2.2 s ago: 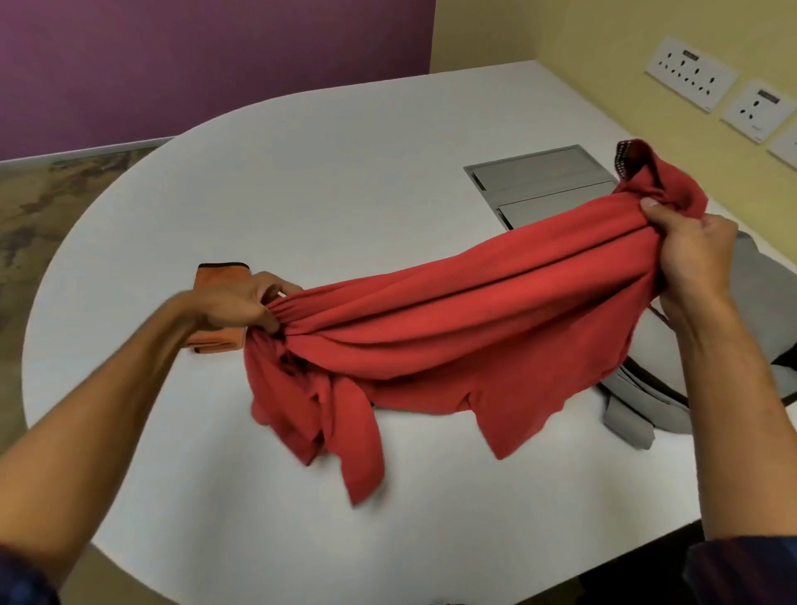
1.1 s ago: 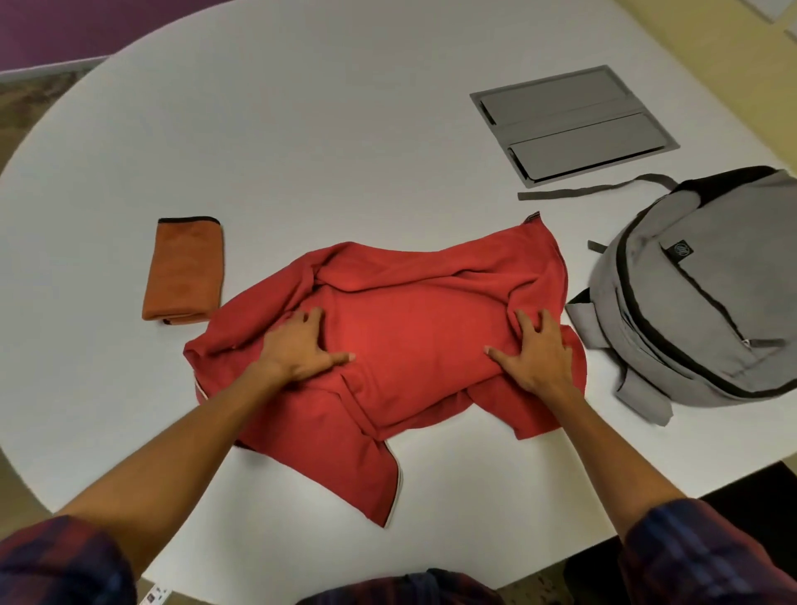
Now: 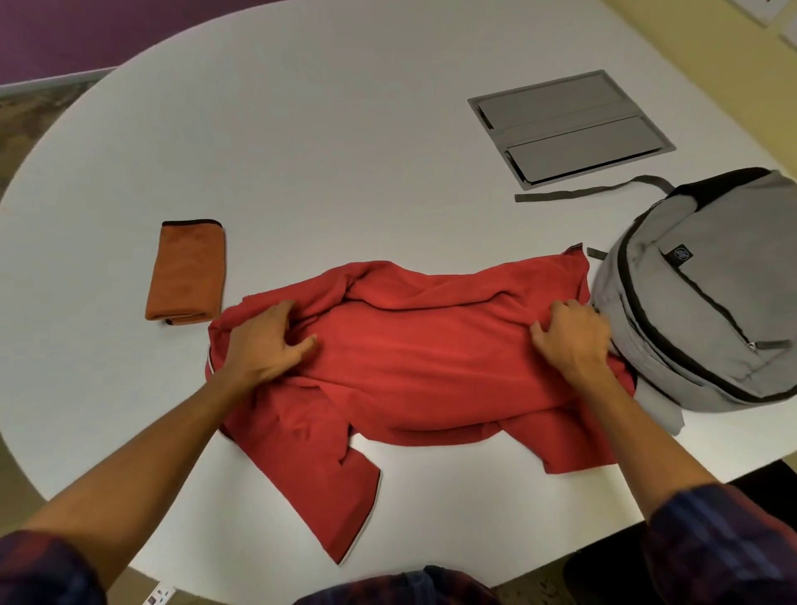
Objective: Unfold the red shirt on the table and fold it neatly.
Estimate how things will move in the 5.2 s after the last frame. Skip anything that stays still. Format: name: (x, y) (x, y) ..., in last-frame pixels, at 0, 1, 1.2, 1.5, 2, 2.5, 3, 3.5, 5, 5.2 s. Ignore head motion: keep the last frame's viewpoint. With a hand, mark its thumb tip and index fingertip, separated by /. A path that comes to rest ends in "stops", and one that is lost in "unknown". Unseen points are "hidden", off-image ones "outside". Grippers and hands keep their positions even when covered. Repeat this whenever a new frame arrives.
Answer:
red polo shirt: (417, 362) (401, 341) (401, 342) (403, 342) (406, 343) (406, 345) (409, 348) (422, 375) (430, 378) (430, 378)
left hand: (317, 336)/(295, 302) (291, 219)/(293, 226) (286, 208)/(282, 199) (313, 244)/(303, 244) (268, 337)/(227, 341) (273, 406)/(235, 427) (302, 428)/(261, 420) (216, 457)/(201, 435) (360, 395)/(342, 362) (356, 377)/(338, 346)
right hand: (541, 327)/(561, 324) (526, 261)/(535, 257) (525, 264)/(535, 253) (510, 270)/(521, 253) (489, 343)/(497, 329) (563, 413)/(616, 394) (561, 430)/(590, 441) (648, 449)/(674, 437) (601, 348)/(608, 314) (612, 336)/(621, 304)

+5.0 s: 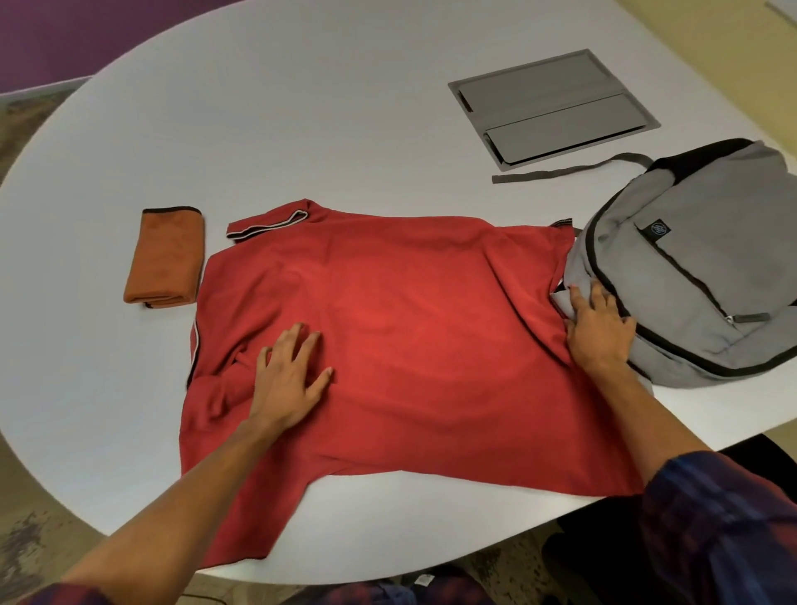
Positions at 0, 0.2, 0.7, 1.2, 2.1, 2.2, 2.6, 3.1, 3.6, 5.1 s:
red polo shirt: (398, 355) (400, 355) (398, 352) (393, 353) (381, 345) (379, 342) (385, 339) (392, 335) (390, 337) (373, 340)
gray backpack: (695, 262) (698, 256) (656, 257) stops
left hand: (326, 371)/(312, 340) (323, 354)/(309, 326) (267, 266)/(254, 259) (279, 246)/(272, 231) (230, 173)/(233, 165) (229, 164)/(235, 156) (249, 185)/(244, 167) (281, 185)/(262, 178) (260, 171)/(270, 154) (257, 225)/(245, 233)
right hand: (572, 325)/(580, 290) (584, 312)/(593, 280) (510, 276)/(533, 254) (505, 256)/(524, 244) (383, 198)/(386, 201) (384, 193)/(387, 194) (436, 216)/(443, 218) (497, 216)/(503, 216) (436, 195)/(436, 187) (291, 242)/(304, 244)

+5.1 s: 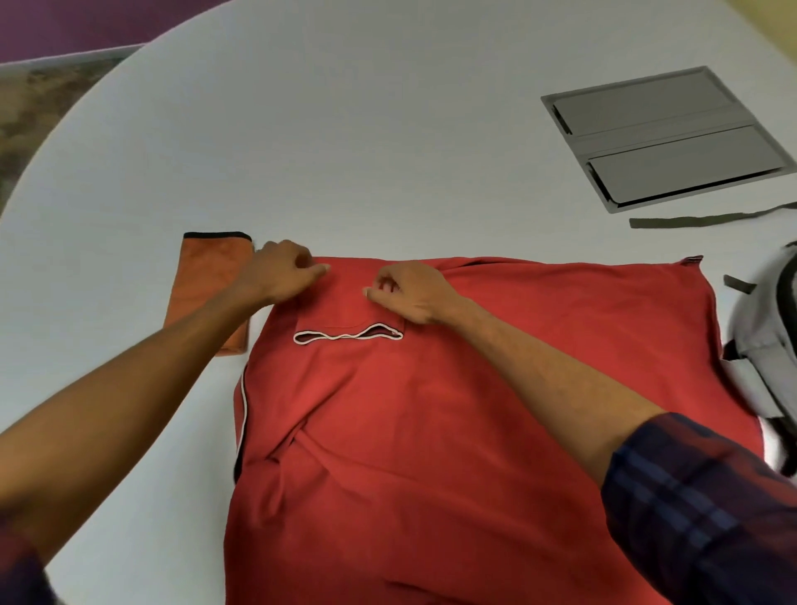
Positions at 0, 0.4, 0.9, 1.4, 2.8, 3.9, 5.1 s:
red polo shirt: (461, 424) (464, 424) (465, 422) (492, 447) (497, 501) (497, 475) (500, 492)
left hand: (325, 268)/(307, 273) (294, 277)/(292, 263) (302, 271)/(287, 244) (293, 357)/(274, 334) outside (229, 476)/(224, 454) outside/(302, 557)
right hand: (368, 295)/(379, 294) (440, 280)/(441, 255) (470, 271)/(472, 251) (386, 404)/(379, 391) outside outside outside

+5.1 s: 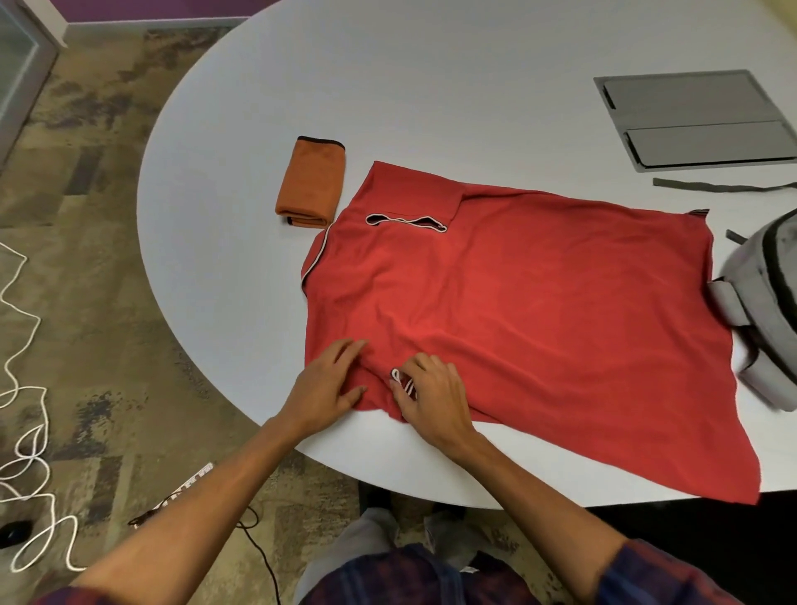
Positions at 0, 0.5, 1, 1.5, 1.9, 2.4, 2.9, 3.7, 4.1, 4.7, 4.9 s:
red polo shirt: (517, 312) (519, 311) (520, 310) (520, 309) (515, 308) (515, 307) (520, 309) (527, 303) (534, 279) (528, 267) (526, 267)
left hand: (364, 388)/(366, 347) (353, 323)/(351, 325) (344, 291)/(343, 302) (328, 372)/(319, 373) (327, 356)/(291, 364) (329, 377)/(316, 385) (337, 375)/(322, 381) (312, 355)/(310, 351) (320, 287)/(327, 282) (356, 237)/(359, 236) (361, 242)/(358, 249)
right hand: (392, 382)/(402, 383) (399, 373)/(404, 355) (405, 302)/(416, 301) (418, 349)/(429, 325) (482, 361)/(492, 352) (644, 430)/(655, 425) (658, 447)/(738, 480) (764, 478)/(788, 486) (773, 401)/(766, 384) (711, 326)/(714, 328) (704, 330)/(717, 334)

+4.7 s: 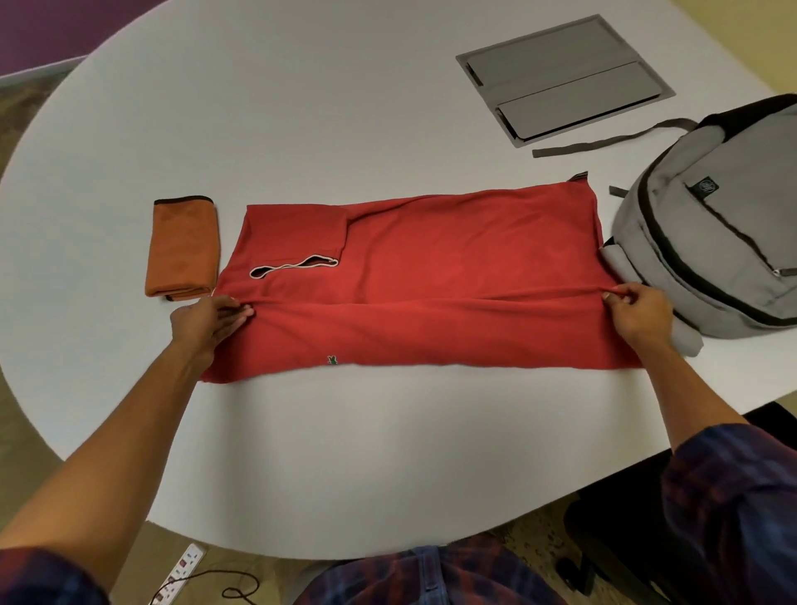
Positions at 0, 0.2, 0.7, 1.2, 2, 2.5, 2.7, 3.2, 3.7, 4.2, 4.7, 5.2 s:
left hand: (232, 307)/(236, 305) (244, 307)/(245, 314) (261, 319)/(253, 312) (251, 296)/(248, 293) (260, 305)/(241, 310) (261, 257)/(246, 272) (281, 218)/(266, 223) (282, 217)/(286, 206) (281, 213)/(280, 210) (270, 211)/(274, 206) (276, 213)/(273, 208) (244, 263)/(255, 242)
right hand: (608, 294)/(612, 293) (605, 297)/(618, 297) (575, 307)/(578, 299) (577, 284)/(589, 289) (592, 299)/(598, 280) (567, 244)/(570, 231) (540, 199)/(543, 184) (548, 187)/(548, 181) (540, 201)/(545, 196) (543, 192)/(547, 192) (562, 205)/(554, 201) (590, 241)/(586, 230)

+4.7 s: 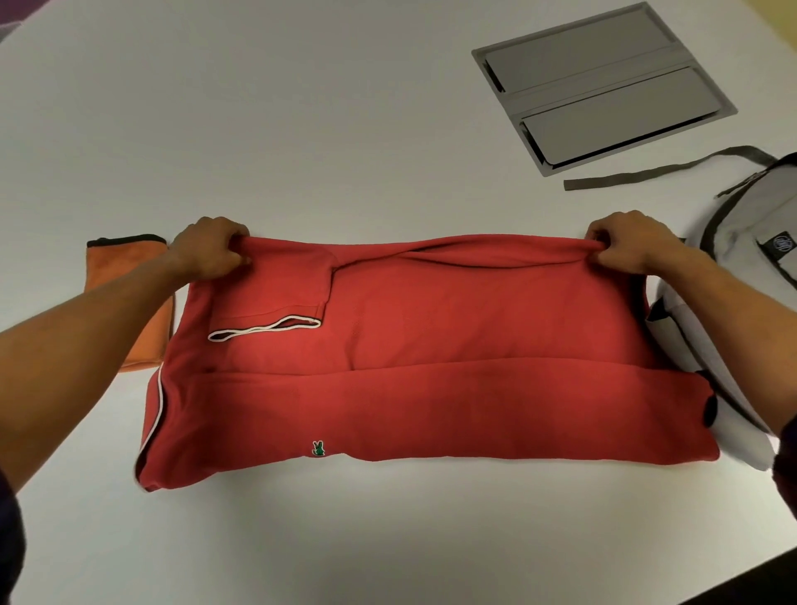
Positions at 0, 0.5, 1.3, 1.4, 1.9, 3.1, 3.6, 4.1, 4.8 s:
red polo shirt: (426, 353) (426, 373) (429, 376) (429, 376) (415, 373) (408, 371) (406, 375) (353, 408) (474, 402)
left hand: (244, 261)/(240, 253) (200, 336)/(214, 309) (254, 357)/(236, 338) (278, 358)/(265, 313) (250, 361)/(234, 306) (180, 338)/(171, 319) (172, 349)/(169, 325) (121, 334)/(110, 328) (453, 257)/(450, 272)
right hand: (602, 262)/(593, 257) (638, 313)/(636, 303) (603, 321)/(610, 305) (581, 329)/(596, 292) (594, 325)/(621, 293) (157, 481)/(176, 436) (147, 522)/(162, 480) (83, 484)/(88, 474) (556, 422)/(565, 388)

